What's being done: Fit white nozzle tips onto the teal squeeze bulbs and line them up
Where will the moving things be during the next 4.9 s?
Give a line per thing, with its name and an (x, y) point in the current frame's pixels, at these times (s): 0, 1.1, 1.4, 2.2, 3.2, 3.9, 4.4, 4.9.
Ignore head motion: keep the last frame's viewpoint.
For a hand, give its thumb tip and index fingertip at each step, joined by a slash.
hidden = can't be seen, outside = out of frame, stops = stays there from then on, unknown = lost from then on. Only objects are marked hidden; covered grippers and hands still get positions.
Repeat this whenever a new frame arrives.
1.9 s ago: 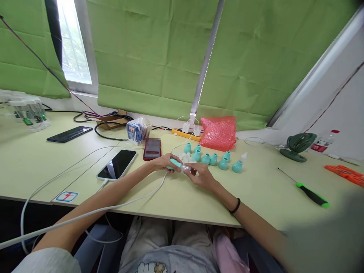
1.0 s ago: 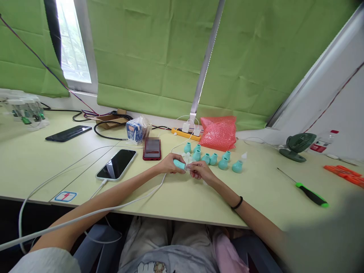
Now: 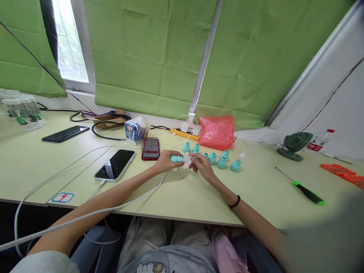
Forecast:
teal squeeze bulb: (177, 159) (174, 158) (174, 158) (175, 160) (175, 161) (179, 165) (204, 162) (220, 168)
white nozzle tip: (187, 160) (185, 161) (186, 162) (186, 165) (186, 164) (190, 161) (213, 153) (223, 155)
left hand: (183, 163)/(184, 158) (181, 164)/(182, 160) (181, 165)/(183, 159) (182, 167)/(184, 162) (181, 166)/(184, 161) (187, 167)/(186, 160) (184, 159)/(187, 157) (180, 172)/(179, 167)
right hand: (191, 158)/(188, 155) (191, 163)/(190, 159) (191, 166)/(189, 162) (192, 170)/(189, 165) (190, 169)/(189, 163) (195, 160)/(192, 158) (217, 146)/(213, 151) (221, 150)/(224, 153)

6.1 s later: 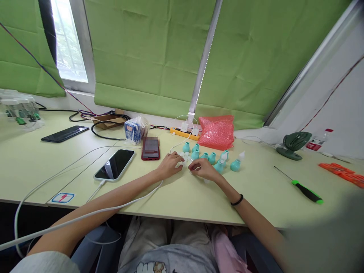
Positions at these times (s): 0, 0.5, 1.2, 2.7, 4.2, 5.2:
white nozzle tip: hidden (184, 170) (186, 171) (185, 170) (187, 165) (180, 157)
left hand: (182, 166)/(185, 162) (183, 173)/(184, 169) (186, 176)/(185, 171) (185, 175)/(184, 171) (187, 166)/(187, 165) (182, 159)/(185, 156)
right hand: (192, 172)/(189, 170) (196, 173)/(190, 172) (188, 170)/(185, 169) (188, 172)/(185, 173) (186, 169)/(185, 164) (198, 160)/(195, 150)

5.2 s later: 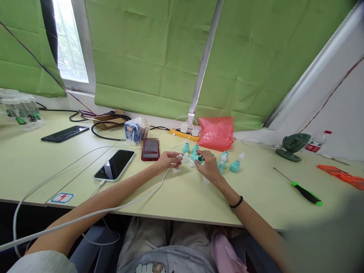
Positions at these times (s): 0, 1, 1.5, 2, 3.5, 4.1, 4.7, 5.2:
teal squeeze bulb: (200, 159) (192, 168) (193, 168) (194, 171) (193, 164) (194, 164) (195, 162) (216, 138)
white nozzle tip: (180, 158) (183, 162) (186, 162) (187, 165) (185, 156) (185, 158) (187, 156) (205, 128)
left hand: (182, 159)/(185, 156) (183, 162)/(184, 165) (186, 164)/(187, 163) (187, 170)/(190, 165) (182, 152)/(178, 154) (183, 154)/(178, 155) (185, 151)/(181, 154) (203, 125)/(204, 127)
right hand: (197, 161)/(195, 151) (190, 169)/(188, 163) (188, 170)/(188, 170) (189, 176)/(189, 175) (186, 163)/(186, 160) (186, 164)/(186, 164) (187, 162)/(188, 161) (215, 149)/(224, 141)

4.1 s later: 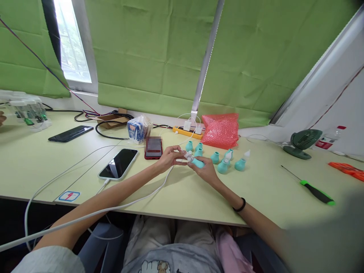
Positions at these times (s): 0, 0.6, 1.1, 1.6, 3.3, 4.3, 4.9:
teal squeeze bulb: (198, 163) (199, 161) (221, 136) hidden (206, 148) stops
white nozzle tip: (189, 156) (190, 154) (209, 126) hidden (209, 139) stops
left hand: (186, 153)/(182, 154) (189, 150)/(185, 152) (208, 122)/(208, 124) unknown
right hand: (189, 163)/(189, 163) (191, 160)/(192, 160) (220, 147)/(229, 139) (221, 150)/(226, 146) (197, 167)/(195, 161) (197, 163)/(196, 164) (192, 163)/(193, 163)

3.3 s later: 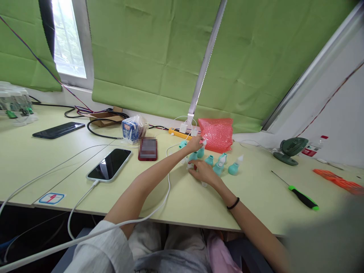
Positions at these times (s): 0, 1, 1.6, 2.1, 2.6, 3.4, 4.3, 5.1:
left hand: (202, 144)/(204, 140) (176, 163)/(184, 158) (183, 172)/(184, 171) (180, 173)/(185, 170) (182, 173)/(185, 168) stops
right hand: (191, 170)/(189, 164) (191, 166)/(190, 167) (187, 166)/(187, 166) (189, 167)/(188, 167) (187, 168)/(186, 170) (185, 168)/(185, 169) (185, 168)/(185, 169) (187, 171)/(182, 168)

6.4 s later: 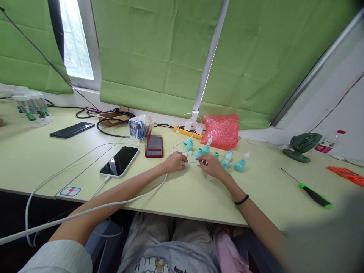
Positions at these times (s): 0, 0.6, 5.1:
right hand: (202, 162)/(196, 161) (200, 165)/(197, 162) (199, 146)/(201, 148)

